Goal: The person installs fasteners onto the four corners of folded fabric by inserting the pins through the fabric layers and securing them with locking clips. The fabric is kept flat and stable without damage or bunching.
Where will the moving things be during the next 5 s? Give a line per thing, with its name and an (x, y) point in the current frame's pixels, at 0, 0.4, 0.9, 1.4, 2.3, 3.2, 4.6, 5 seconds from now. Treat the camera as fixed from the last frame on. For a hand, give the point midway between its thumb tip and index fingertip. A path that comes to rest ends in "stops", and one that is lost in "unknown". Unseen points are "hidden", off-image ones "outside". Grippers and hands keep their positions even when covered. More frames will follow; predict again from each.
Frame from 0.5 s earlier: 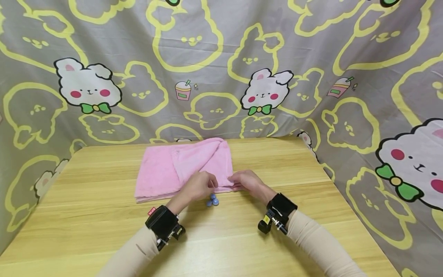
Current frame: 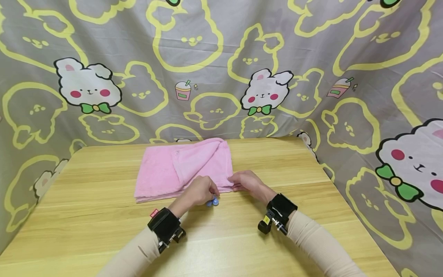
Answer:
left hand: (217, 199) (216, 193) (218, 176) (221, 172) (221, 172) (221, 173) stops

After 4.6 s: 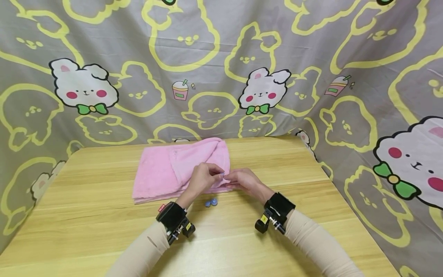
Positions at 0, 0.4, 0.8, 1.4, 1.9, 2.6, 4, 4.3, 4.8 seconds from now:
left hand: (223, 175) (222, 175) (217, 181) (198, 154) (174, 158) (173, 159) (218, 185) (216, 179) (211, 174)
right hand: (224, 179) (224, 178) (224, 176) (228, 174) (228, 175) (228, 175) (231, 173) (233, 172) (237, 173)

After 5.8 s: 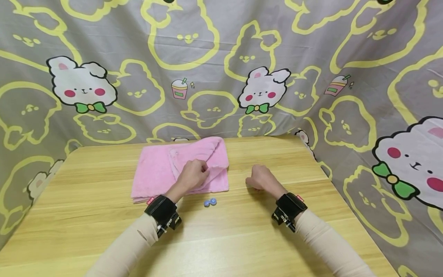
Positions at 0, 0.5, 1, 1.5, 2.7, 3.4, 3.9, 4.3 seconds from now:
left hand: (208, 174) (209, 173) (213, 172) (213, 173) (219, 174) stops
right hand: (253, 184) (253, 187) (251, 178) (229, 180) (224, 178) (223, 178) (223, 175) (223, 172)

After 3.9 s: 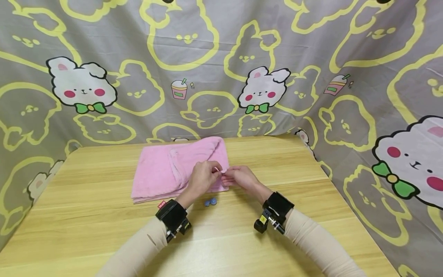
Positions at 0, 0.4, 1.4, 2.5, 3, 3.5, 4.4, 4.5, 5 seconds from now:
blue round fastener cap: (213, 202) (213, 202) (213, 202) (213, 202) (213, 202) (214, 202) (217, 182) (218, 180) (219, 170)
left hand: (221, 173) (221, 174) (220, 178) (217, 184) (216, 196) (217, 202) (216, 173) (217, 170) (219, 170)

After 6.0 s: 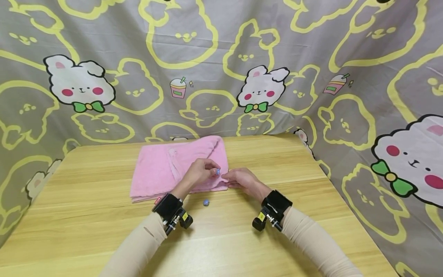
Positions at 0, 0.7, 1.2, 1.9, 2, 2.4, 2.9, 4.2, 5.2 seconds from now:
left hand: (218, 172) (219, 172) (222, 175) (218, 184) (216, 180) (194, 156) (174, 157) (208, 176) (207, 185)

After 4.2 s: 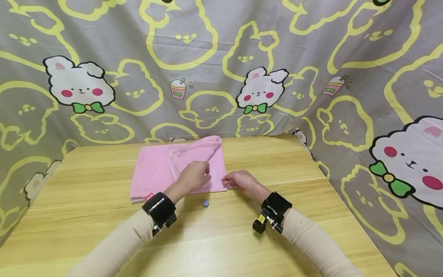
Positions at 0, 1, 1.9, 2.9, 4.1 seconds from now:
right hand: (223, 180) (229, 176) (248, 185) (247, 187) (220, 183)

